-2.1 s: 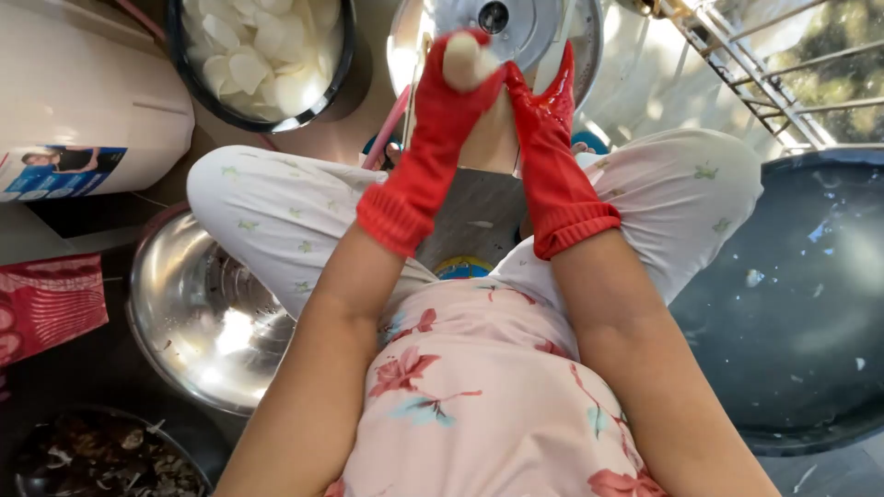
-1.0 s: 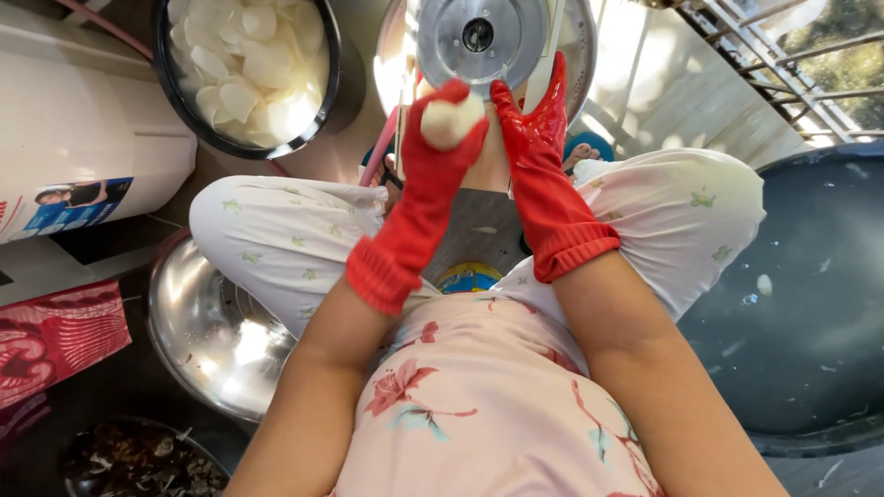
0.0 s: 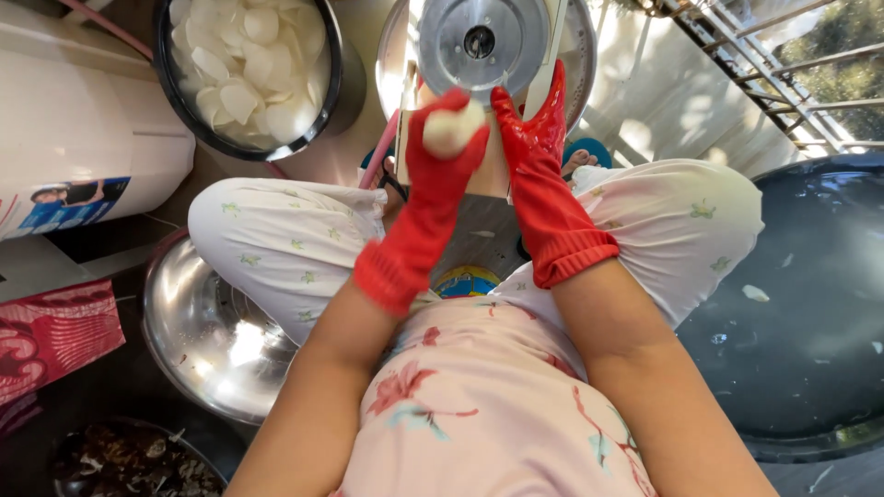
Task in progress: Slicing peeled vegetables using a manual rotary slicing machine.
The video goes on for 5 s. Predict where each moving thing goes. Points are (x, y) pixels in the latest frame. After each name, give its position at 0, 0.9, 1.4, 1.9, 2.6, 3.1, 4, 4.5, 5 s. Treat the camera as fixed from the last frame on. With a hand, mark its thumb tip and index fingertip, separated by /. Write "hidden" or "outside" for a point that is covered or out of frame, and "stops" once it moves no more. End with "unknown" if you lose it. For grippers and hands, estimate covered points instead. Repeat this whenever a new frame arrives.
peeled white vegetable: (450, 128) (450, 111) (452, 78) (451, 67) (446, 141) (449, 106) (445, 97) (447, 76) (449, 57)
left hand: (485, 130)/(456, 100) (486, 113)/(456, 81) (490, 79)/(451, 50) (491, 69)/(454, 41) (481, 141)/(448, 116) (489, 108)/(454, 80) (486, 100)/(453, 74) (490, 81)/(448, 53) (490, 63)/(453, 36)

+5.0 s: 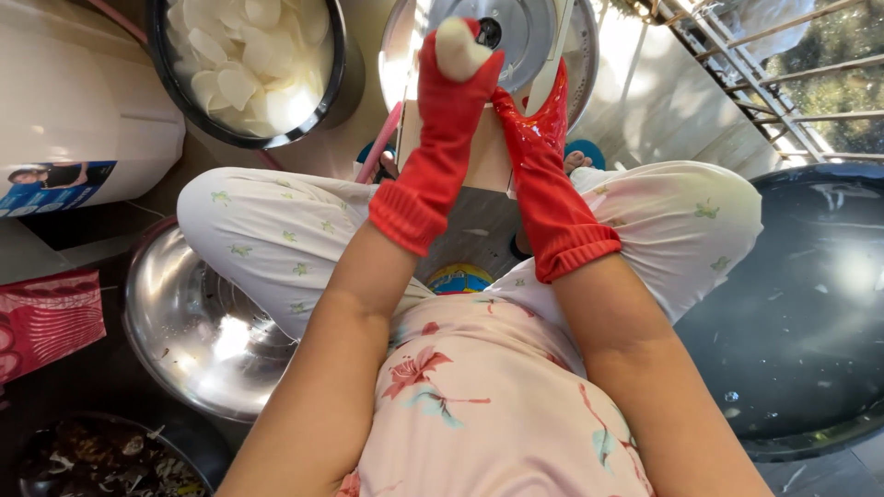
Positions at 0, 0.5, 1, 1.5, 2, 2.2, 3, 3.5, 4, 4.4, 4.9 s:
peeled white vegetable: (460, 50) (462, 35) (459, 56) (455, 88) (452, 115) (456, 68) (463, 20) (452, 52) (453, 36) (447, 64) (450, 41)
left hand: (501, 59)/(465, 30) (504, 46)/(455, 19) (501, 69)/(449, 35) (497, 99)/(464, 64) (489, 119)/(460, 93) (496, 80)/(448, 48) (494, 40)/(467, 5) (492, 61)/(456, 25) (493, 43)/(445, 14) (487, 69)/(453, 36) (489, 47)/(450, 19)

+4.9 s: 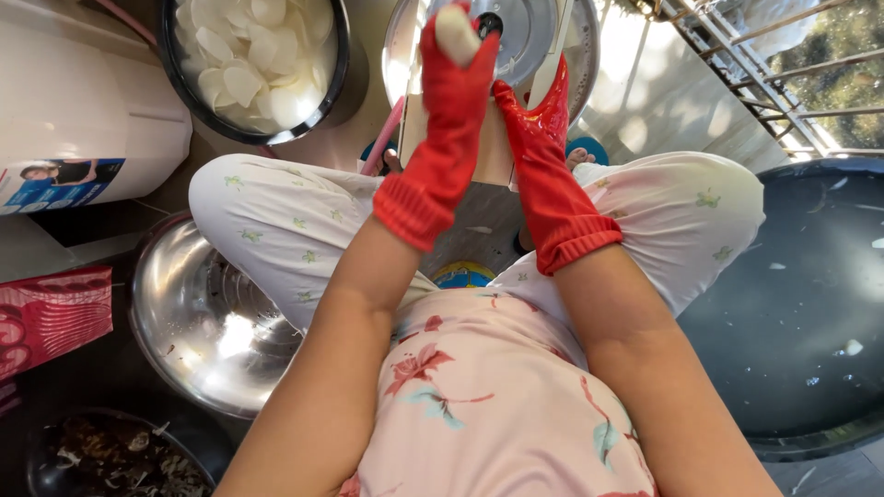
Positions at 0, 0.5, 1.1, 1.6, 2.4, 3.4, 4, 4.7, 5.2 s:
peeled white vegetable: (456, 34) (457, 18) (453, 51) (447, 77) (457, 16) (453, 36) (446, 107) (457, 9) (456, 91)
left hand: (495, 41)/(456, 13) (497, 20)/(457, 3) (494, 60)/(458, 27) (482, 84)/(453, 51) (496, 17)/outside (492, 44)/(454, 12) (480, 108)/(447, 80) (496, 8)/outside (455, 113)/(440, 46)

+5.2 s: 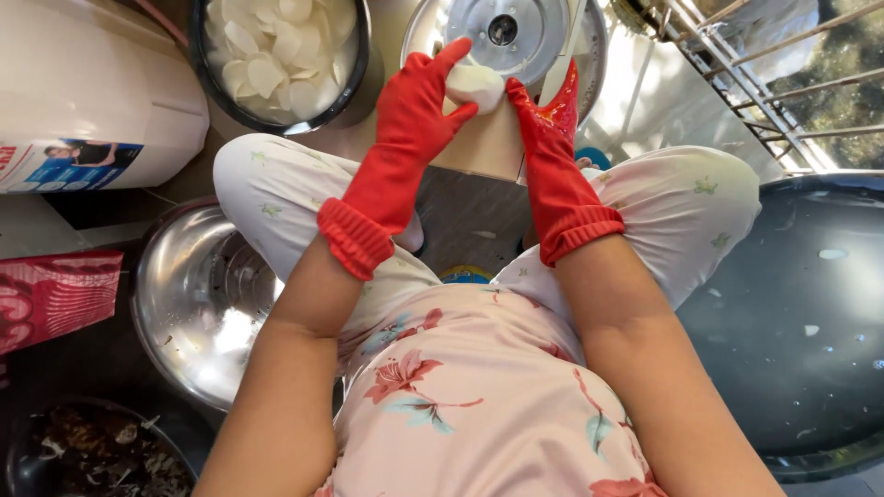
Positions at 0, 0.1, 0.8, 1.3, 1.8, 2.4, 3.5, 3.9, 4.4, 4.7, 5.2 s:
peeled white vegetable: (475, 87) (472, 89) (470, 41) (471, 54) (463, 82) (457, 115) (473, 38) (471, 51) (470, 33) (457, 106) (460, 82)
left hand: (473, 108)/(463, 42) (483, 108)/(449, 40) (508, 42)/(483, 18) (507, 54)/(485, 29) (496, 81)/(475, 54) (489, 114)/(467, 91) (510, 40)/(483, 14) (509, 52)/(481, 27) (507, 34)/(481, 9) (489, 107)/(470, 84) (492, 83)/(471, 58)

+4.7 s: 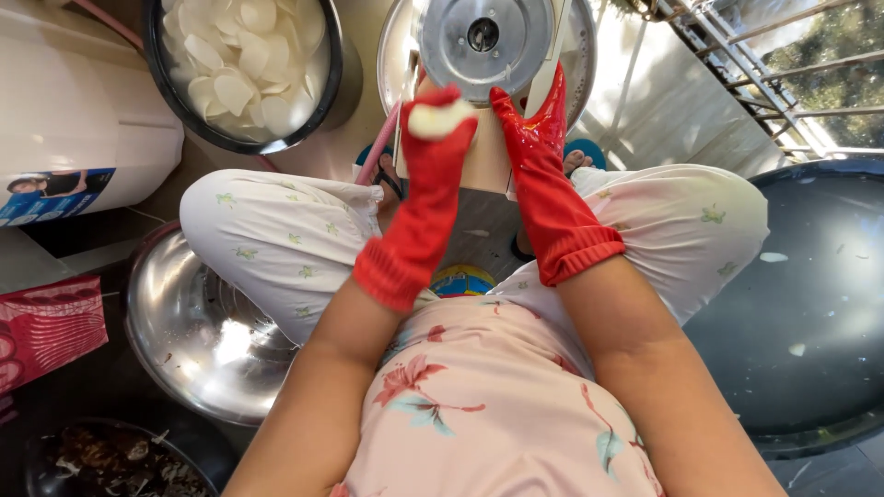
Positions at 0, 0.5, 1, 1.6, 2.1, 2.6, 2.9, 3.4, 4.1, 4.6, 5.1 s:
peeled white vegetable: (439, 119) (441, 93) (448, 74) (452, 51) (449, 63) (458, 74) (462, 14) (464, 10) (453, 96) (458, 66) (461, 43)
left hand: (473, 117)/(451, 94) (474, 93)/(450, 68) (485, 78)/(462, 51) (490, 61)/(465, 24) (480, 57)/(464, 30) (486, 64)/(475, 51) (488, 1)/outside outside (479, 86)/(471, 75) (487, 53)/(476, 43) (489, 31)/(476, 20)

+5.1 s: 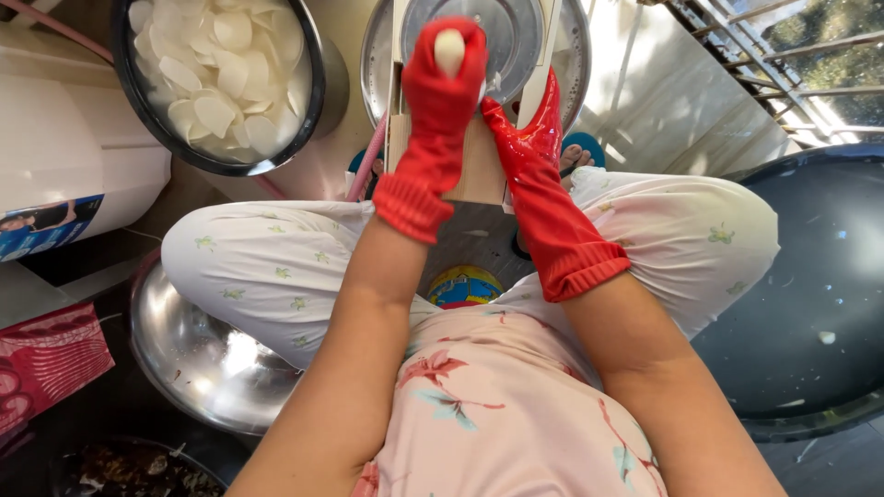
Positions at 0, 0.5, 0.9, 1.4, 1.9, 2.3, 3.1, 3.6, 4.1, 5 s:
peeled white vegetable: (449, 51) (448, 30) (450, 53) (442, 32) (443, 26) (444, 43) (467, 113) (472, 76) (467, 92) (470, 69)
left hand: (478, 36)/(464, 27) (478, 15)/(464, 14) (478, 37)/(466, 29) (469, 15)/(455, 18) (470, 10)/(452, 12) (472, 27)/(456, 21) (463, 133)/(458, 92) (462, 93)/(458, 72) (462, 109)/(452, 81) (463, 85)/(454, 52)
right hand: (485, 101)/(551, 71) (487, 100)/(554, 70) (488, 99)/(553, 67) (484, 98)/(551, 66) (486, 99)/(551, 67) (486, 100)/(552, 69) (497, 78)/(560, 47) (493, 81)/(557, 52) stops

